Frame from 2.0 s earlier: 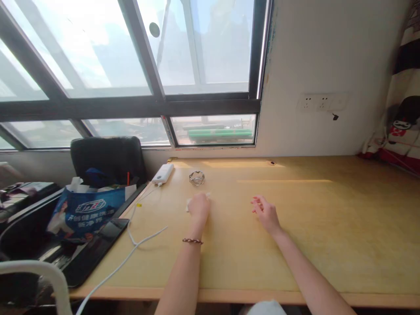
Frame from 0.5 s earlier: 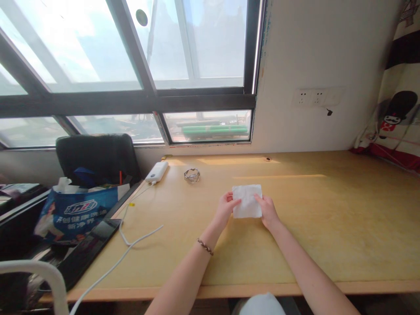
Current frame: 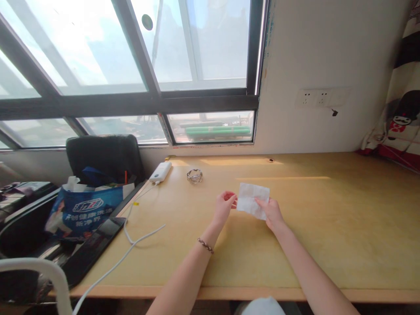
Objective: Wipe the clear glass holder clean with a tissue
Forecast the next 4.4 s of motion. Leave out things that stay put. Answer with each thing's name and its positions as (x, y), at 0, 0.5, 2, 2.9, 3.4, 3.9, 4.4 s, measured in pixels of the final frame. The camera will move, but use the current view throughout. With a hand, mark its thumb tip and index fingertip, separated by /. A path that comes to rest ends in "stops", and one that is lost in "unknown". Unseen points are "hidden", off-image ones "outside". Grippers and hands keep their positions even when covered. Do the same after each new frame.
white tissue: (253, 200) (255, 199) (258, 205) (252, 214) (252, 213) (252, 196) (255, 210)
clear faceted glass holder: (194, 176) (196, 176) (253, 200) (248, 201) (247, 204) (244, 200) (250, 204)
left hand: (236, 196)/(236, 196) (199, 180)/(198, 179) (256, 214)/(249, 189) (247, 198)/(250, 197) (248, 202)/(253, 197) (237, 193)/(245, 192) (254, 209)/(248, 192)
right hand: (255, 199)/(255, 197) (259, 196)/(257, 194) (257, 197)/(256, 204) (250, 200)/(248, 207) (252, 199)/(251, 208) (264, 191)/(255, 192) (253, 205)/(253, 206)

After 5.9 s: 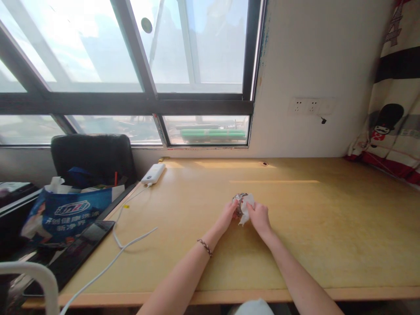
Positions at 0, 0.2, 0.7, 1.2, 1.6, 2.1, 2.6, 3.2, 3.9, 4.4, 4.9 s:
white tissue: (247, 208) (247, 209) (243, 215) (246, 211) (241, 218) (246, 211) (244, 213) (245, 212) (249, 209) (258, 197) (237, 201)
clear faceted glass holder: (240, 205) (241, 203) (238, 208) (241, 204) (235, 212) (242, 204) (237, 209) (240, 206) (242, 210) (238, 200) (237, 200)
left hand: (237, 200)/(245, 204) (243, 206)/(246, 200) (233, 198)/(243, 207) (241, 203)/(241, 192) (234, 197)/(241, 207) (244, 208)/(242, 194) (230, 198)/(242, 211) (235, 198)/(243, 212) (240, 203)/(245, 207) (245, 214)/(238, 192) (245, 214)/(232, 191)
right hand: (248, 203)/(247, 209) (247, 203)/(245, 214) (243, 206)/(243, 213) (243, 206)/(242, 216) (240, 209)/(242, 217) (243, 207)/(240, 216) (245, 204)/(245, 210) (246, 203)/(245, 209) (246, 202)/(246, 207) (259, 195)/(258, 192) (237, 213)/(235, 205)

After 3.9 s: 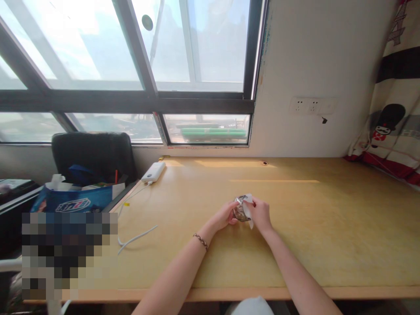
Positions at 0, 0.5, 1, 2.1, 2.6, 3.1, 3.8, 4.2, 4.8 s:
white tissue: (249, 208) (258, 196) (237, 199) (238, 200) (237, 200) (235, 198) (233, 195) (235, 191) (233, 200)
clear faceted glass holder: (242, 208) (238, 198) (237, 198) (235, 203) (236, 200) (236, 196) (236, 197) (242, 200) (236, 203)
left hand: (240, 202)/(245, 206) (244, 213)/(238, 191) (244, 212)/(232, 189) (228, 193)/(239, 200) (233, 197)/(239, 197) (238, 202)/(237, 190) (234, 198)/(239, 195) (242, 203)/(241, 191) (232, 194)/(241, 193)
right hand: (246, 200)/(246, 205) (258, 194)/(258, 191) (237, 212)/(234, 204) (242, 207)/(233, 206) (238, 207)/(235, 209) unknown

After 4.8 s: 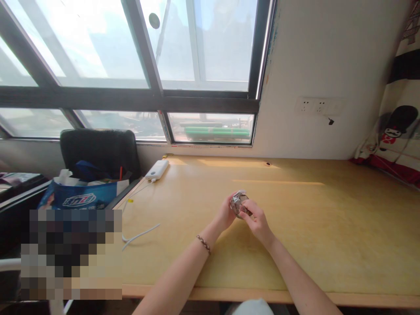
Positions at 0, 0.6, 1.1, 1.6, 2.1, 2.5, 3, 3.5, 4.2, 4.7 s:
white tissue: (236, 200) hidden hidden hidden (236, 193) (237, 194) (232, 193) (238, 202) (231, 194) (233, 192)
left hand: (235, 195)/(244, 193) (228, 193)/(238, 194) (229, 194)/(239, 195) (230, 194)/(239, 193) (237, 197)/(239, 191) (233, 193)/(241, 195) (230, 193)/(235, 193) (234, 193)/(244, 196) (235, 197)/(235, 194) (230, 193)/(238, 190)

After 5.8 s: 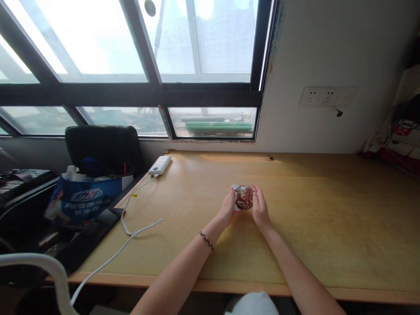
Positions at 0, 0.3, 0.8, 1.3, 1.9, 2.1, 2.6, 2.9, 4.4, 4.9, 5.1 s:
white tissue: (236, 194) (234, 191) (239, 190) (246, 197) (237, 195) (240, 197) (244, 193) (249, 199) (236, 195) (243, 192) (243, 192)
clear faceted glass holder: (244, 198) (244, 195) (252, 194) (249, 197) (247, 197) (250, 194) (254, 190) (253, 191) (250, 201) (257, 195) (257, 195)
left hand: (234, 187)/(244, 191) (232, 186)/(237, 199) (244, 197)/(239, 184) (250, 203)/(244, 185) (237, 189)/(248, 190) (239, 189)/(251, 190) (248, 199)/(247, 188) (251, 204)/(252, 196) (240, 191)/(243, 192) (245, 195)/(250, 198) (246, 197)/(249, 201)
right hand: (254, 194)/(253, 186) (254, 192)/(247, 190) (261, 192)/(257, 191) (256, 192)/(249, 189) (258, 192)/(254, 192) (261, 190)/(258, 191) (265, 189)/(264, 188) (265, 189)/(261, 188) (260, 194)/(259, 200) (268, 192)/(268, 201) (269, 192)/(269, 201)

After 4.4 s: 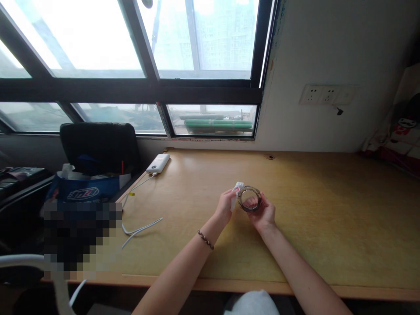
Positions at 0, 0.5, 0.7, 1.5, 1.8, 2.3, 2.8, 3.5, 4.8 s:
white tissue: (236, 193) (243, 191) (243, 191) (243, 188) (248, 190) (247, 188) (261, 204) (260, 199) (249, 194)
clear faceted glass holder: (250, 199) (257, 194) (257, 194) (255, 196) (258, 194) (250, 200) (255, 197) (262, 193) (246, 204)
left hand: (240, 190)/(243, 190) (245, 194)/(250, 197) (246, 196)/(249, 200) (243, 197)/(246, 185) (246, 201)/(251, 190) (242, 194)/(247, 190) (254, 211)/(266, 207) (251, 210)/(261, 204) (246, 195)/(250, 191)
right hand: (260, 193)/(259, 199) (268, 191)/(268, 199) (269, 190)/(269, 199) (266, 191)/(265, 197) (268, 191)/(267, 197) (258, 193)/(256, 192) unknown

